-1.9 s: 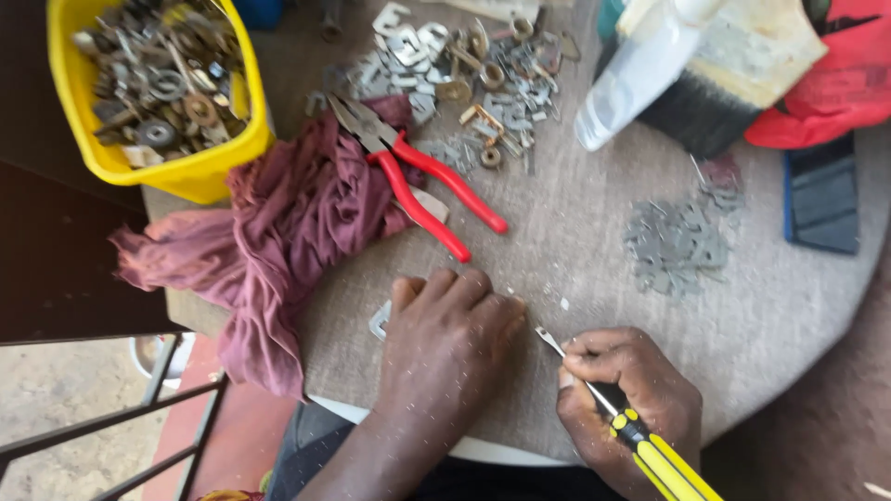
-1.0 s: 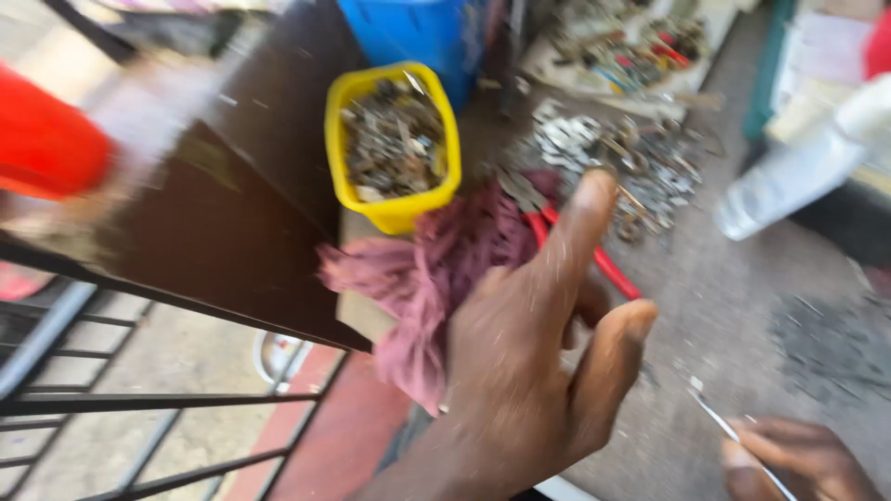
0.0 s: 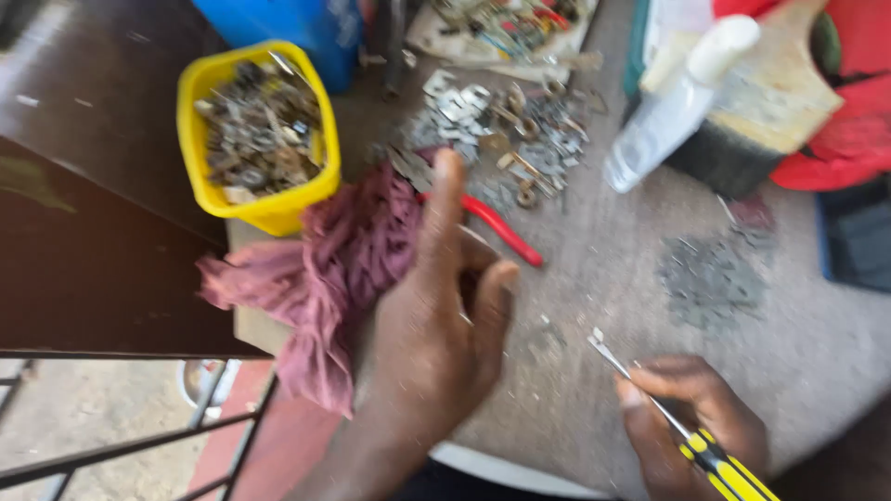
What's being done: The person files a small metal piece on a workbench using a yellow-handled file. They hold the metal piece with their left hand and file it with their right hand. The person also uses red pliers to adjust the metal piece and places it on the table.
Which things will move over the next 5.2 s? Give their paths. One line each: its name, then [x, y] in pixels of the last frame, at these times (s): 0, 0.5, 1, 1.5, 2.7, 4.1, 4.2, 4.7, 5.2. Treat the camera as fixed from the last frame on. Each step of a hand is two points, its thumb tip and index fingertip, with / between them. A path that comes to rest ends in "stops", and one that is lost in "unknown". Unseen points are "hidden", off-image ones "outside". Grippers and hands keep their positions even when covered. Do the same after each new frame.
yellow and black handled screwdriver-like file: [699, 445] [693, 452] [689, 448] [687, 446] [649, 446] [677, 444] [679, 443] [683, 441] [767, 442]
left hand: [506, 264]/[441, 161] [517, 333]/[522, 315] [529, 350]/[515, 351] [532, 350]/[525, 344] [534, 357]/[525, 366] [527, 320]/[516, 219] [476, 286]/[429, 179] [573, 373]/[547, 268] [411, 282]/[413, 197]
right hand: [631, 393]/[633, 383] [618, 393]/[623, 389] [618, 389]/[623, 387] [614, 395]/[618, 392] [593, 397]/[597, 394] [609, 387]/[612, 382] [610, 388]/[617, 382] [616, 385]/[618, 377] [658, 387]/[663, 371]

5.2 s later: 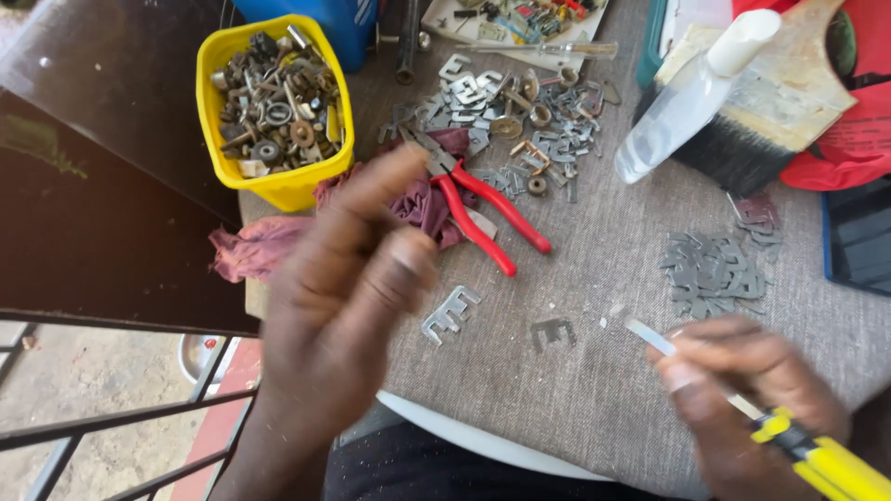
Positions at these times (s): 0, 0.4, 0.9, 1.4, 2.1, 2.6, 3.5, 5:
yellow and black handled screwdriver-like file: [777, 429] [712, 437] [792, 296] [864, 306] outside [670, 451] [648, 445] [645, 424]
left hand: [438, 262]/[440, 179] [452, 321]/[443, 287] [459, 323]/[448, 316] [555, 343]/[562, 337] [562, 341]/[573, 329] [559, 325]/[546, 334] [565, 328]/[539, 350] [556, 323]/[541, 345]
right hand: [669, 374]/[674, 359] [617, 404]/[620, 393] [785, 331]/[787, 304] [855, 339]/[846, 321] [863, 340]/[874, 314] [609, 392]/[621, 381] [593, 383]/[598, 387] [586, 376]/[593, 375]

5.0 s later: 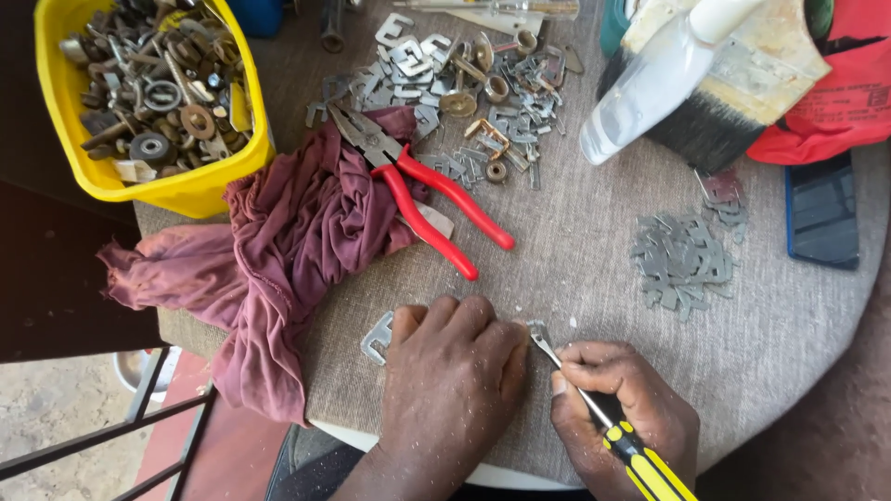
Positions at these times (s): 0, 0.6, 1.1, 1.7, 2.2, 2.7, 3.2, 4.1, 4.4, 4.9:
yellow and black handled screwdriver-like file: [621, 436] [607, 443] [690, 428] [666, 427] [655, 435] [653, 434] [639, 412] [647, 420] [663, 437] [656, 463]
thin dark gray E-shaped metal plate: [533, 333] [533, 334] [533, 357] [527, 357] [524, 343] [522, 345] [529, 346] [524, 345] [529, 346] [531, 351]
left hand: [521, 329]/[506, 354] [517, 329]/[504, 357] [516, 344]/[524, 349] [508, 342]/[506, 350] [534, 357]/[511, 336] [532, 359]/[510, 338] [533, 359]/[513, 336] stops
right hand: [555, 384]/[563, 383] [553, 385]/[561, 386] [600, 394]/[602, 385] [585, 395]/[592, 389] [576, 398]/[581, 388] [572, 390]/[577, 388] [563, 376]/[569, 371] [568, 378]/[572, 375] [578, 392]/[584, 389] [578, 408]/[585, 409]

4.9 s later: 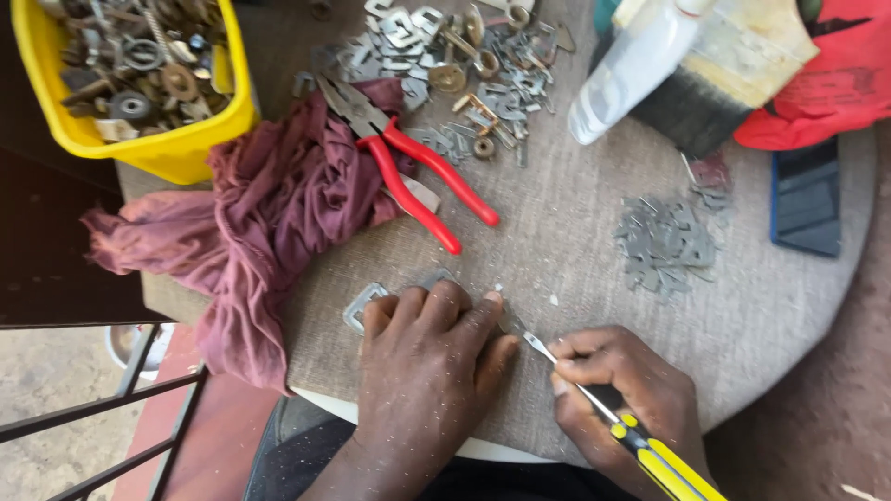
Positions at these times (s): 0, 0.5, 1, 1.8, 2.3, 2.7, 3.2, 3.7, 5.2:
yellow and black handled screwdriver-like file: [626, 429] [618, 413] [621, 408] [613, 403] [626, 421] [609, 428] [616, 427] [618, 430] [604, 393]
thin dark gray E-shaped metal plate: [510, 320] [504, 313] [504, 314] [506, 311] [506, 315] [508, 313] [507, 314] [508, 316] [495, 308]
left hand: [511, 328]/[495, 301] [514, 330]/[496, 303] [511, 327]/[495, 302] [512, 328]/[493, 299] [511, 325]/[495, 300] [515, 326]/[496, 300] [515, 329]/[496, 302] [512, 327]/[496, 303] [507, 342]/[489, 356]
right hand: [554, 376]/[560, 377] [546, 372]/[553, 367] [545, 366]/[552, 360] [542, 362]/[547, 363] [554, 369]/[563, 368] [549, 364]/[559, 369] [552, 362]/[565, 370] [553, 366]/[563, 370] [536, 351]/[539, 347]

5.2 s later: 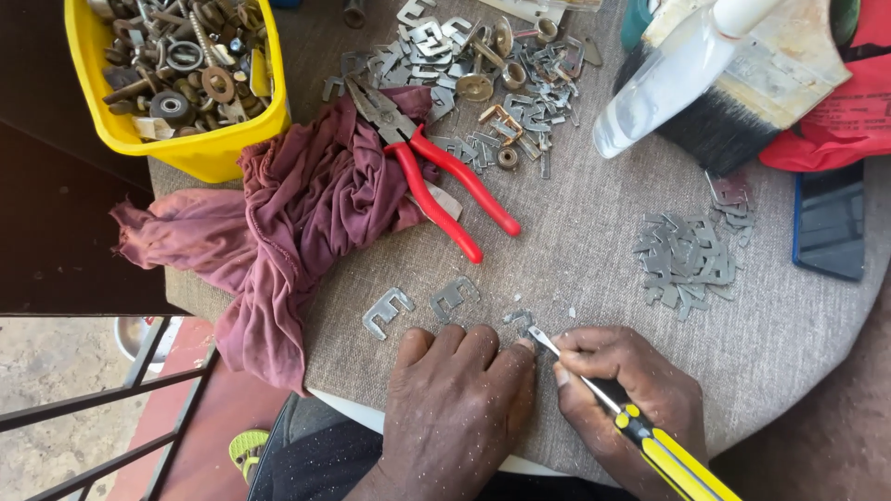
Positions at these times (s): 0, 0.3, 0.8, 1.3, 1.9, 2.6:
yellow and black handled screwdriver-like file: [629, 419] [626, 413] [677, 416] [650, 423] [627, 424] [620, 413]
left hand: [531, 361]/[512, 374] [531, 369]/[506, 377] [508, 368]/[495, 374] [520, 369]/[503, 373] [501, 375]/[492, 380] [502, 364]/[490, 379]
right hand: [560, 371]/[564, 367] [555, 364]/[557, 360] [593, 367]/[599, 361] [570, 386]/[573, 367] [551, 379]/[558, 374] [549, 364]/[555, 362]

